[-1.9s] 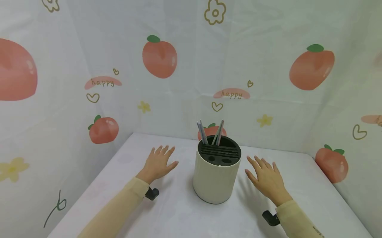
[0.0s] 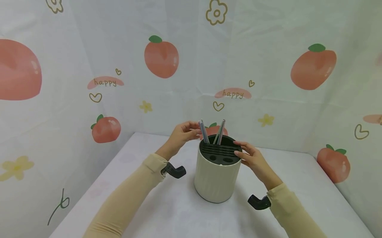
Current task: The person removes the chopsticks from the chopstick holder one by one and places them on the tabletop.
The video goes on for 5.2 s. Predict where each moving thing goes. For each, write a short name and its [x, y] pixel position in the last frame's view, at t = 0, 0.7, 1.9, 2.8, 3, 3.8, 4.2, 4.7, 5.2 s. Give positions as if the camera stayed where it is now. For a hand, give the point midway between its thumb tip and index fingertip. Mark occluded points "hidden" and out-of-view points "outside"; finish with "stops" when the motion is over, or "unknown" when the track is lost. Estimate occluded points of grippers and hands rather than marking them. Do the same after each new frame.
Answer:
purple chopstick: hidden [203, 133] [193, 107] [173, 178] [174, 182] [176, 188] stops
left hand: [199, 130] [200, 131] [183, 88] [175, 153] [177, 161] [178, 168] [179, 158] [192, 127] [199, 134]

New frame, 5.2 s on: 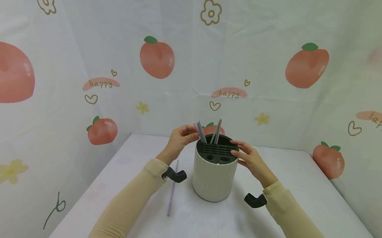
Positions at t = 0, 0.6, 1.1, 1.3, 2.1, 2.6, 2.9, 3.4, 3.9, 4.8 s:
pink chopstick: [198, 133] [198, 125] [165, 107] [162, 131] [162, 186] stops
blue chopstick: hidden hidden hidden hidden hidden hidden hidden hidden [201, 133] [200, 124]
left hand: [196, 133] [193, 120] [153, 87] [155, 108] [164, 165] [166, 169] [167, 170] [175, 150] [194, 132] [196, 121]

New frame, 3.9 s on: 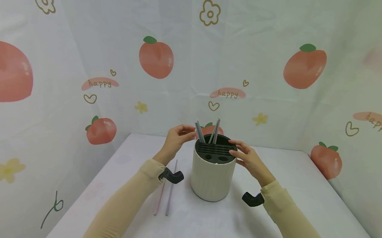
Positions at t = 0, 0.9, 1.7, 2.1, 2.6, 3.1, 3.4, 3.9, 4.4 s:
blue chopstick: [199, 133] [198, 123] [163, 140] [155, 174] [155, 184] stops
left hand: [193, 132] [195, 121] [158, 122] [156, 154] [157, 167] [159, 170] [159, 170] [167, 149] [191, 132]

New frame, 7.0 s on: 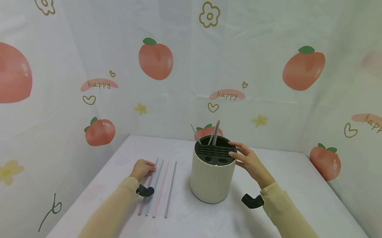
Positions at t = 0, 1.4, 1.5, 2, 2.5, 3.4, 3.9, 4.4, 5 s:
pale green chopstick: [196, 134] [196, 134] [196, 134] [196, 134] [196, 133] [156, 133] [144, 179] [144, 186] [145, 186]
left hand: [152, 169] [171, 141] [178, 136] [195, 137] [196, 136] [150, 113] [147, 157] [148, 169] [148, 170]

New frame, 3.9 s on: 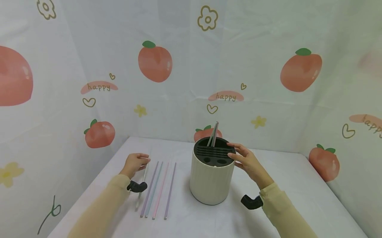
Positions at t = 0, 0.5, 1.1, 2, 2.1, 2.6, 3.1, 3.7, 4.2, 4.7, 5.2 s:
pale green chopstick: [143, 180] [143, 187] stops
pale green chopstick: [211, 136] [211, 136] [211, 136] [211, 136] [211, 136] [211, 136] [211, 135] [183, 111] [151, 144] [138, 181] [138, 188]
left hand: [147, 159] [147, 170] [148, 172] [181, 134] [190, 131] [211, 132] [212, 135] [176, 95] [149, 120] [141, 159] [142, 170]

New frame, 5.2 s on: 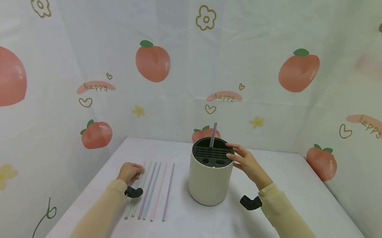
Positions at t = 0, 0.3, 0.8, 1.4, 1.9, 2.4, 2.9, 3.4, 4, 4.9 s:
pale green chopstick: [135, 189] [136, 190] [136, 191] [128, 216] stops
blue chopstick: [213, 135] [213, 135] [213, 135] [213, 135] [213, 135] [213, 135] [204, 123] [154, 116] [132, 172] [132, 189]
left hand: [140, 171] [142, 173] [142, 173] [162, 141] [207, 129] [213, 136] [202, 113] [148, 93] [134, 154] [138, 173]

